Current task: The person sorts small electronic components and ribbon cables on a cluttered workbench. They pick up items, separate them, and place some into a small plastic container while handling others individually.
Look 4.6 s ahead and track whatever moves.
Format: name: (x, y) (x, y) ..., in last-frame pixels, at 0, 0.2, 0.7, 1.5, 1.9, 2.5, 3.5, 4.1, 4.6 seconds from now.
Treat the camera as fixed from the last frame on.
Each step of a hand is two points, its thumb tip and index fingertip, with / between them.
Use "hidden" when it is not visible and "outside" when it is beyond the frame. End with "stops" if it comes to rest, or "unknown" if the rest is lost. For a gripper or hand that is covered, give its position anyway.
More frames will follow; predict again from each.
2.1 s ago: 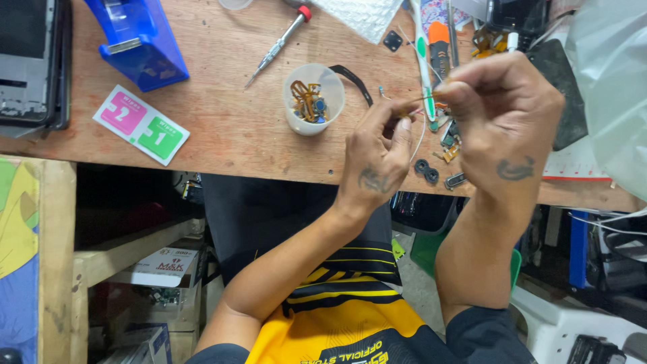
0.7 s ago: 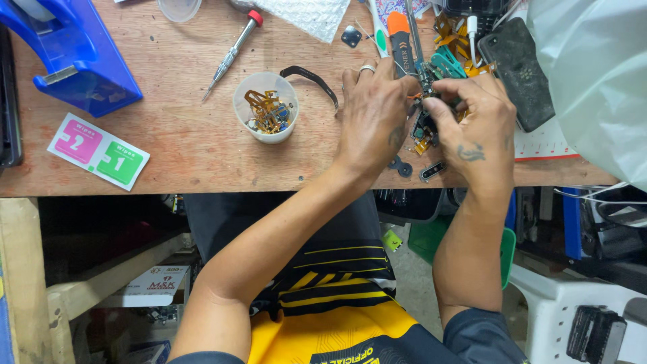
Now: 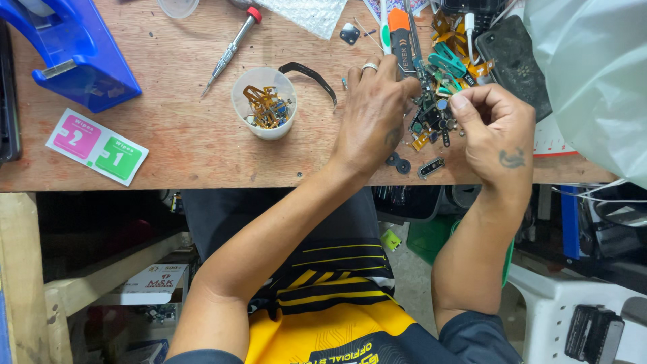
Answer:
round blue sensor with flex cable: (442, 104) (444, 106) (431, 121) (412, 109) (421, 108) (411, 135) (406, 137) (344, 127) (303, 109)
round dark sensor with flex cable: hidden hidden hidden (398, 130) (395, 162) (402, 144) (371, 134) (329, 145) (294, 144)
left hand: (407, 104)/(411, 97) (409, 103)/(410, 97) (401, 88)/(399, 83) (381, 117)/(386, 103) (383, 143)/(390, 134) (383, 131)/(388, 129) (359, 126)/(366, 132) (322, 135)/(328, 130) (288, 126)/(277, 86)
right hand: (455, 98)/(454, 102) (457, 101)/(457, 103) (445, 117)/(445, 115) (422, 107)/(417, 109) (437, 101)/(432, 101) (421, 134)/(421, 127) (416, 137)/(420, 130) (345, 132)/(347, 111) (312, 117)/(325, 100)

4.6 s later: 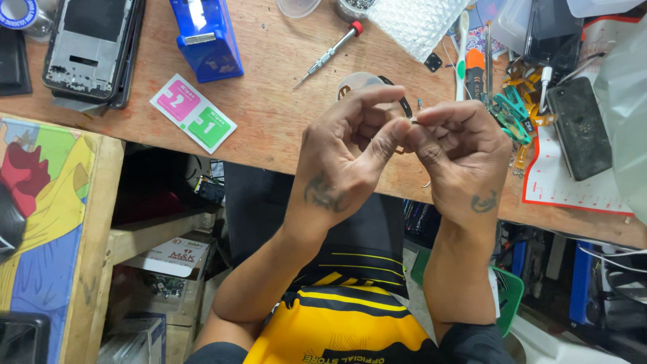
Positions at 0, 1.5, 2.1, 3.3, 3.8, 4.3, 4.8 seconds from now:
blue button sensor with orange ribbon: hidden hidden hidden (525, 165) (476, 149) (447, 155) (406, 143)
left hand: (405, 131)/(401, 97) (409, 145)/(408, 131) (487, 155)/(476, 150) (498, 149)/(494, 144) (471, 145)/(465, 145) (433, 159)/(428, 160) (391, 147)/(391, 148)
right hand: (413, 129)/(428, 117) (494, 101)/(505, 85) (502, 175)/(514, 157) (534, 169)/(533, 156) (469, 164)/(476, 146) (443, 149)/(462, 140) (413, 145)/(409, 150)

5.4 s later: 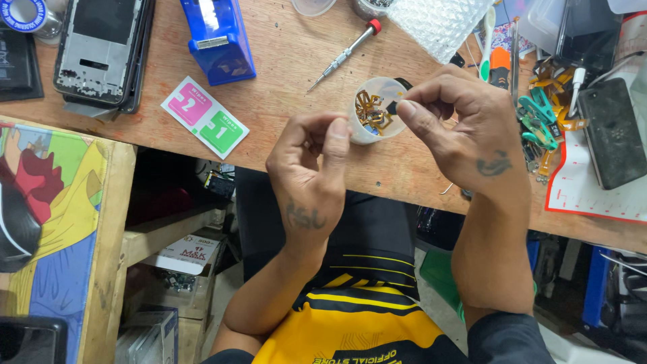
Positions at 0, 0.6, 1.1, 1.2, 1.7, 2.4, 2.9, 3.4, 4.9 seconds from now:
blue button sensor with orange ribbon: (393, 107) (378, 93) (369, 116) (370, 118) (367, 127) hidden hidden hidden hidden
left hand: (346, 122)/(347, 120) (371, 98)/(371, 92) (366, 128)/(362, 97) (368, 131)/(363, 104) (348, 105)/(342, 84) (480, 173)/(483, 163) (500, 176)/(501, 169) (502, 174)/(504, 169) (482, 172)/(488, 166)
right hand: (400, 108)/(407, 101) (393, 109)/(394, 99) (384, 107)/(389, 121) (384, 111)/(388, 122) (375, 105)/(367, 86) (552, 159)/(558, 144) (526, 181)/(539, 167) (520, 176)/(537, 163) (500, 178)/(506, 169)

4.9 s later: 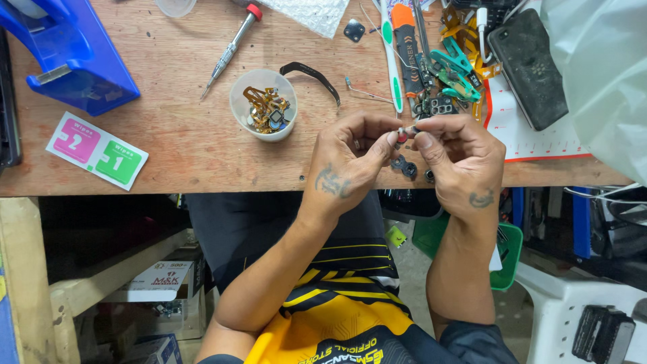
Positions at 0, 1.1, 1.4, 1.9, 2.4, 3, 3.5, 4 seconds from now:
round red sensor with flex cable: (402, 138) (309, 111) (305, 121) (300, 124) (325, 96) hidden hidden (244, 116)
round black sensor with flex cable: (410, 130) (305, 100) (295, 110) (286, 103) hidden hidden hidden hidden
left hand: (394, 135)/(401, 127) (295, 108)/(297, 95) (283, 112)/(286, 102) (262, 115)/(258, 93) (222, 82)/(221, 66) (169, 77)/(169, 56) (240, 124)/(238, 115) (417, 137)/(429, 123)
right hand: (418, 137)/(423, 125) (412, 131)/(421, 111) (402, 109)/(418, 106) (296, 118)/(302, 103) (324, 103)/(319, 101) (237, 91)/(227, 78) (348, 64)/(344, 46) (473, 130)/(478, 111)

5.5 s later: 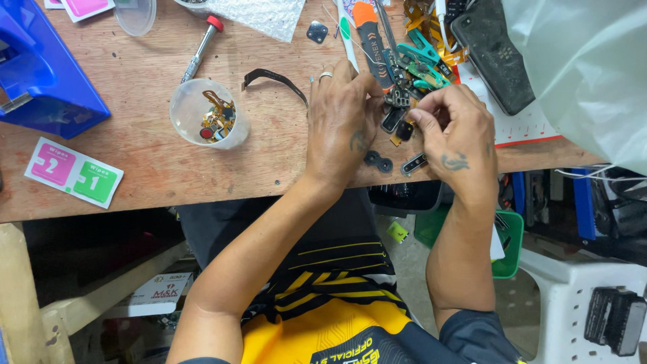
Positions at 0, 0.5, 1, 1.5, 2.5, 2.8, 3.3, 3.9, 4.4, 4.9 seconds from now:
round grey-blue sensor: hidden (372, 106) (332, 122) (317, 120) hidden hidden hidden hidden hidden hidden
round deep blue sensor with flex cable: hidden (417, 99) (377, 110) (336, 121) (255, 102) hidden hidden hidden hidden hidden
flat green circuit board: hidden hidden hidden hidden hidden hidden (421, 75) (421, 75) (423, 79) (474, 52)
left hand: (379, 101)/(377, 93) (360, 109)/(361, 116) (314, 120)/(324, 130) (306, 122)/(313, 131) (280, 150)/(294, 150) (310, 156)/(314, 159) (366, 111)/(366, 106) (393, 111)/(395, 94) (381, 117)/(383, 98) (380, 96)/(374, 87)
right hand: (414, 111)/(426, 107) (419, 104)/(424, 76) (350, 116)/(348, 114) (333, 122)/(337, 106) (261, 104)/(265, 92) (266, 96)/(257, 76) (397, 121)/(411, 91) (431, 113)/(439, 94) (434, 88)/(440, 78) (484, 77)/(490, 78)

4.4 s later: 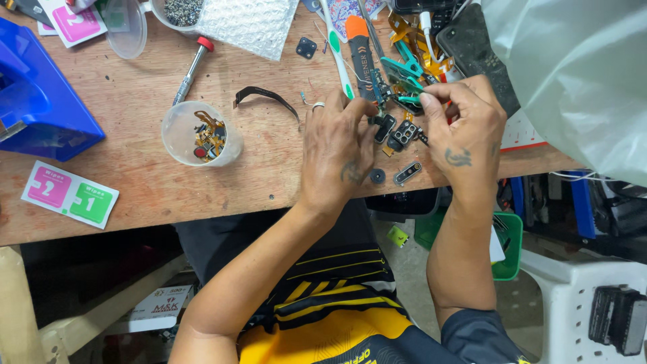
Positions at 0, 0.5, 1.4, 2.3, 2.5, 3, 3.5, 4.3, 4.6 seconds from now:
small clear plastic cup: (200, 134) (200, 134) (200, 134) (200, 134) (174, 143) (216, 156) outside outside outside
round red sensor with flex cable: (200, 153) (200, 153) (200, 153) (200, 153) (178, 159) hidden hidden hidden hidden
narrow green circuit board with wires: (376, 113) (375, 114) (357, 117) (318, 111) stops
flat green circuit board: (412, 89) (461, 61) hidden hidden hidden hidden hidden hidden hidden
left hand: (372, 128)/(373, 110) (369, 108)/(363, 100) (339, 115)/(339, 99) (209, 179)/(164, 175) (223, 162)/(124, 130) (209, 188)/(115, 134) (111, 174)/(67, 164) (83, 181)/(72, 175) (116, 180)/(105, 174)
right hand: (423, 97)/(429, 87) (473, 86)/(478, 86) (433, 95)/(439, 80) (415, 103)/(417, 93) (403, 115)/(406, 108) (191, 206)/(175, 126) outside outside (389, 18)/outside

